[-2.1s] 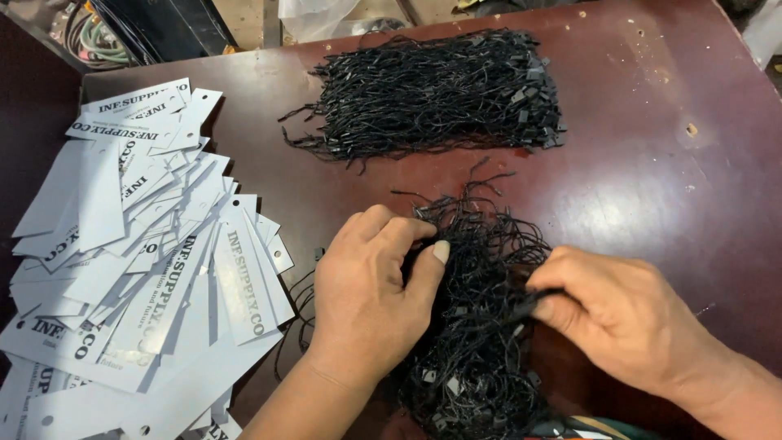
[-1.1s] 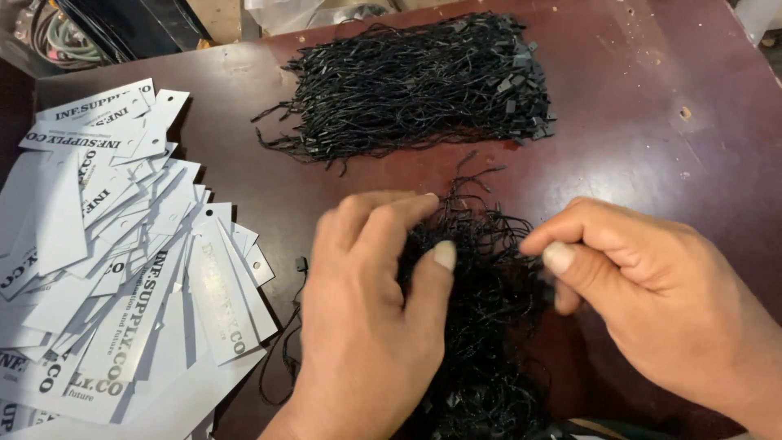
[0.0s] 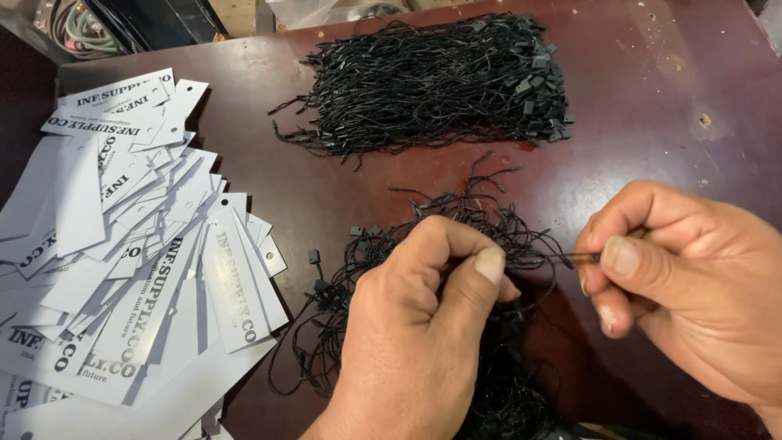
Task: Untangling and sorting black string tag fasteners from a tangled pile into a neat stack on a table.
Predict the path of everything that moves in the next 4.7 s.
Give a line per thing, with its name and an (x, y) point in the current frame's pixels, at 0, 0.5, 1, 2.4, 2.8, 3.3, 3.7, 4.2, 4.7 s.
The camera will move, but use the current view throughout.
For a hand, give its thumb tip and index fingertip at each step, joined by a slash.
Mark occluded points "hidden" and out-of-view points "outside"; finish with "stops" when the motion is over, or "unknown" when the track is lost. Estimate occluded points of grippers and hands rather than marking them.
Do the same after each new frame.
black string tag fastener: (544, 255) (520, 251) (549, 290) (470, 139) (454, 69) (456, 81) (452, 84) hidden hidden
left hand: (488, 258)/(498, 276) (453, 253)/(465, 263) (580, 314)/(567, 214) (348, 148)/(345, 173) (328, 77)/(328, 89) (335, 87)/(338, 98) (334, 91)/(337, 98) (390, 195)/(381, 163) (473, 251)/(473, 215)
right hand: (599, 254)/(592, 254) (583, 257)/(567, 240) (565, 271)/(548, 266) (601, 114)/(608, 118) (587, 53)/(593, 49) (575, 68)/(577, 64) (568, 74)/(568, 71) (573, 263)/(565, 246) (567, 263)/(571, 269)

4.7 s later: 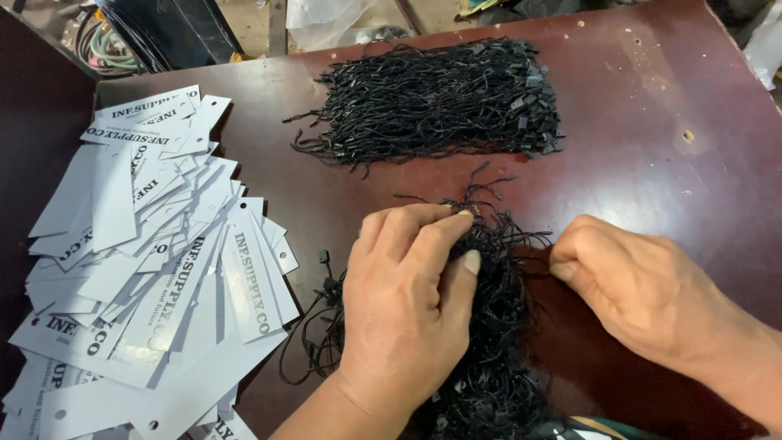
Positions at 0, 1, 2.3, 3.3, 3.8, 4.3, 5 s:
black string tag fastener: (528, 262) (520, 145) (448, 109) hidden hidden hidden hidden
black string tag fastener: hidden hidden hidden (493, 311) (526, 298) (530, 293) (535, 284)
left hand: (470, 252)/(469, 219) (405, 185)/(417, 205) (340, 117)/(340, 129) (453, 264)/(448, 261) (450, 264)/(446, 261) (451, 261)/(447, 262) (467, 234)/(463, 209)
right hand: (558, 266)/(562, 272) (641, 115)/(636, 104) (558, 95)/(552, 89) (516, 335)/(509, 315) (557, 285)/(544, 282) (563, 282)/(554, 271) (563, 285)/(553, 271)

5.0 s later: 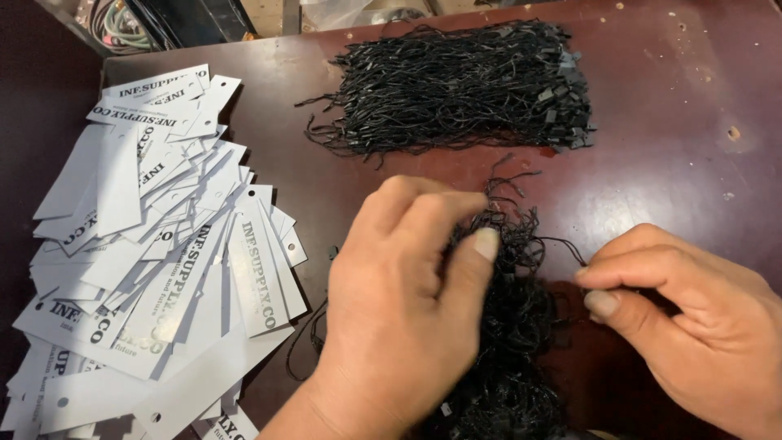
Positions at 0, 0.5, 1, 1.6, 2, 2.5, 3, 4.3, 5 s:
black string tag fastener: (556, 291) (620, 312) (648, 234) (561, 249) (559, 216) (485, 160) (478, 80) (468, 87) (452, 23)
left hand: (488, 237)/(485, 208) (605, 324)/(616, 298) (549, 305)/(549, 312) (552, 302)/(550, 306) (496, 240)/(518, 245) (361, 168)/(332, 198) (350, 96)/(355, 107) (341, 100)/(347, 115) outside/(343, 43)
right hand: (588, 294)/(578, 278) (657, 308)/(622, 282) outside (575, 206)/(562, 196) (614, 174)/(609, 162) (615, 140)/(625, 136) (597, 69)/(598, 65) (590, 71)/(590, 68) (548, 39)/(533, 53)

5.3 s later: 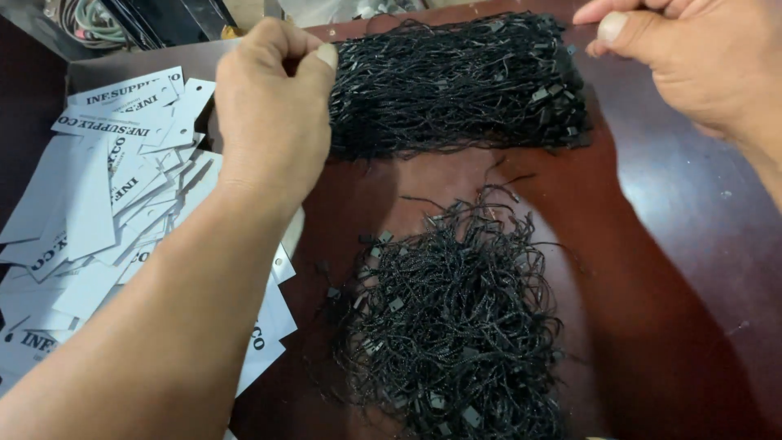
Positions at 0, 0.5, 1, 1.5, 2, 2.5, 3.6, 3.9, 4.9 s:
black string tag fastener: (462, 37) (485, 164) (488, 293) (481, 291) (474, 178) (462, 152) (458, 148) (457, 147) hidden
tangled pile of black string fasteners: (450, 324) (450, 324) (470, 352) (475, 378) (475, 370) stops
left hand: (320, 47)/(318, 69) (346, 183)/(346, 194) (443, 281)/(438, 284) (432, 272)/(428, 278) (365, 155)/(362, 171) (328, 162)/(333, 171) (334, 153)/(330, 163) (336, 154)/(334, 163) (440, 260)/(450, 249)
right hand: (606, 25)/(584, 14) (624, 145)/(624, 146) (535, 309)/(535, 316) (532, 314)/(531, 326) (584, 152)/(582, 157) (588, 140)/(588, 147) (581, 134)/(588, 144) (578, 132)/(586, 143) outside/(487, 408)

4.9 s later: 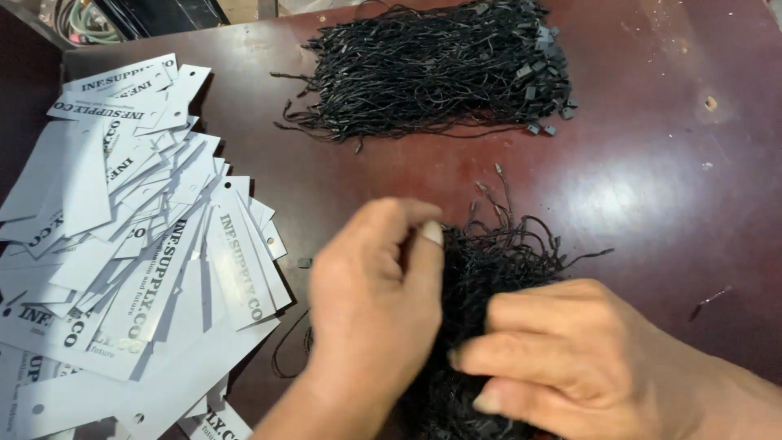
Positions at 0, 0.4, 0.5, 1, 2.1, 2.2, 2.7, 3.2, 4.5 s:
black string tag fastener: hidden hidden hidden hidden (548, 323) (558, 336) (536, 339) (533, 347) (683, 313)
left hand: (426, 228)/(435, 219) (419, 230)/(433, 228) (419, 230)/(433, 229) (353, 217)/(368, 201) (493, 338)/(478, 338) (551, 366)/(533, 270) (529, 343)/(537, 336) (532, 330)/(511, 358) (548, 339)/(553, 336)
right hand: (480, 394)/(472, 368) (434, 415)/(460, 403) (444, 402)/(481, 401) (498, 367)/(485, 363) (591, 314)/(577, 317) (572, 350)/(578, 335) (545, 359)/(544, 321) (545, 354)/(559, 351) unknown

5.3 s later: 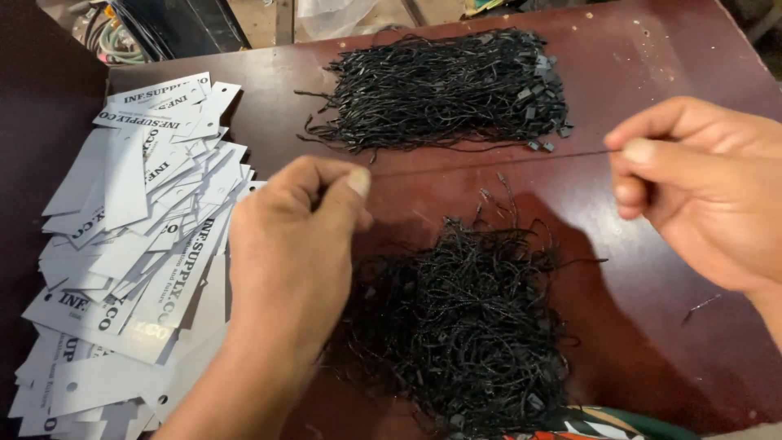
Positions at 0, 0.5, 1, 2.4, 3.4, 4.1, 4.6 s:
black string tag fastener: (489, 164) (471, 162) (462, 160) (454, 109) (504, 93) (457, 63) (452, 64)
left hand: (357, 178)/(376, 196) (346, 162)/(356, 183) (335, 162)/(347, 178) (337, 116)/(342, 133) (408, 142)/(419, 138) (348, 85)/(349, 95) (345, 84)/(349, 96)
right hand: (627, 152)/(618, 145) (594, 167)/(595, 159) (579, 155)/(582, 145) (568, 94)/(573, 89) (581, 53)/(590, 51) (553, 45)/(560, 44) (546, 47)/(550, 45)

